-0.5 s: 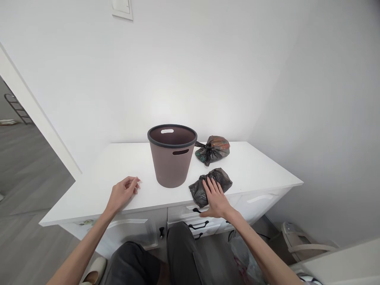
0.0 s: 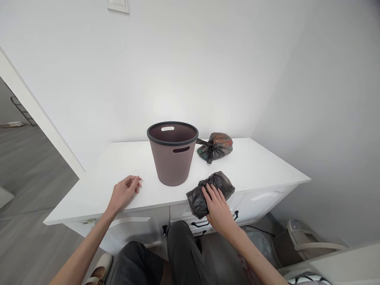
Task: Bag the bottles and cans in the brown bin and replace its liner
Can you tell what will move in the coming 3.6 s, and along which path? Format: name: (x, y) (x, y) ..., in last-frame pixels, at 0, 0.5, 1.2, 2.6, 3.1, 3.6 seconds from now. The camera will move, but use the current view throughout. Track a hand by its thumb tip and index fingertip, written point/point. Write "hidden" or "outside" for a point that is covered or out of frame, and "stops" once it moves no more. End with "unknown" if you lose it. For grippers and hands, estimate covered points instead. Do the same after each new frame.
empty black bin liner: (210, 194) (204, 206) (188, 239) (158, 231) (143, 243) (147, 249)
left hand: (141, 177)/(141, 183) (164, 214)/(174, 213) (176, 237)/(169, 248) (81, 198)/(91, 193) unknown

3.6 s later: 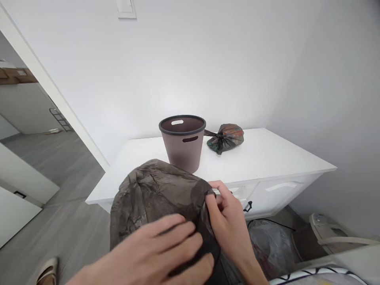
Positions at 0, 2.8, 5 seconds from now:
brown plastic bin: (183, 142) (183, 142) (207, 146)
empty black bin liner: (163, 210) (189, 127) (210, 139)
left hand: (192, 267)/(211, 256) (161, 116)/(156, 86) (149, 170)/(148, 163)
right hand: (206, 193)/(202, 201) (166, 132)/(168, 130) (217, 131)/(224, 132)

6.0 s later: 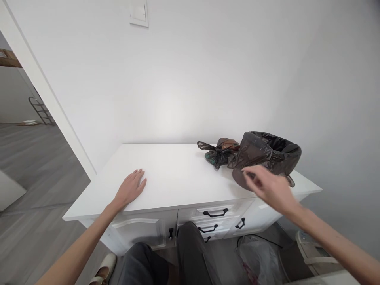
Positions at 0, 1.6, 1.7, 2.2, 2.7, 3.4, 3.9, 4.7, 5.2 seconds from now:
black bag for bottles and cans: (222, 153) (224, 151) (224, 151) (224, 151) (223, 152) (223, 152) (223, 152) (202, 163) (190, 166)
left hand: (146, 181)/(144, 173) (149, 176)/(144, 170) (148, 177)/(144, 170) (147, 178)/(145, 171) (148, 178)/(148, 173) (177, 175)/(173, 165) (177, 175)/(173, 166) (179, 173)/(173, 163) (183, 177)/(184, 169)
right hand: (249, 179)/(246, 170) (215, 163)/(219, 170) (215, 163)/(219, 170) (213, 165)/(218, 173) (212, 165)/(218, 174) unknown

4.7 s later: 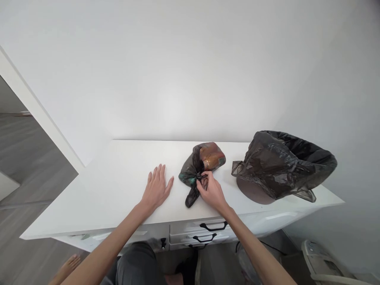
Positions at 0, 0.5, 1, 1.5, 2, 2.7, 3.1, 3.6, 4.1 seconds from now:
black bag for bottles and cans: (201, 166) (186, 172) (186, 172) (188, 172) (186, 172) (186, 173) (183, 171) (183, 176) (183, 189)
left hand: (172, 179)/(166, 167) (176, 186)/(178, 177) (172, 182)/(174, 180) (177, 185)/(178, 177) (168, 178)/(167, 178) (163, 174)/(157, 164) (156, 172)/(153, 168) (179, 200)/(182, 189) unknown
right hand: (199, 181)/(202, 176) (186, 196)/(183, 183) (189, 189)/(190, 184) (187, 189)/(188, 185) (193, 184)/(193, 186) (213, 174)/(216, 176) (216, 182)/(213, 180) (190, 210)/(184, 192) (199, 206)/(192, 200)

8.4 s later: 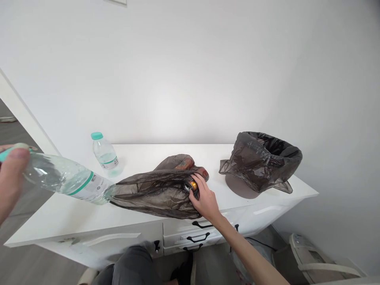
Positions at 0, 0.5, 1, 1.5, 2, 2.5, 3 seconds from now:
black bag for bottles and cans: (165, 190) (163, 192) (167, 191) (166, 188) (172, 197) (165, 194) (168, 194)
orange soda can: (194, 185) (194, 185) (194, 185) (194, 181) (169, 184) (80, 194) (76, 194)
right hand: (192, 191)/(191, 176) (193, 191)/(191, 175) (193, 193)/(196, 172) (194, 193)/(198, 170) (194, 192)/(198, 170) (194, 194)/(196, 174) (194, 193)/(196, 173)

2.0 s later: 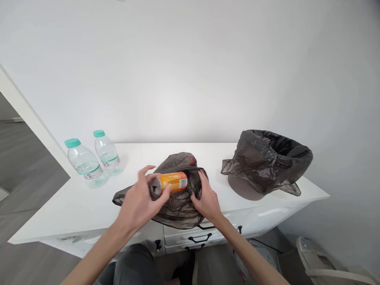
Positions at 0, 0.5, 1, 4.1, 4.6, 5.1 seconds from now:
black bag for bottles and cans: (172, 197) (165, 194) (168, 193) (166, 199) (170, 206) (175, 213)
orange soda can: (169, 184) (80, 194) (75, 193) stops
left hand: (168, 189)/(155, 168) (95, 186)/(52, 172) (142, 201)/(147, 189) (152, 198)/(149, 187) (153, 255)/(159, 229) (165, 191)/(161, 190)

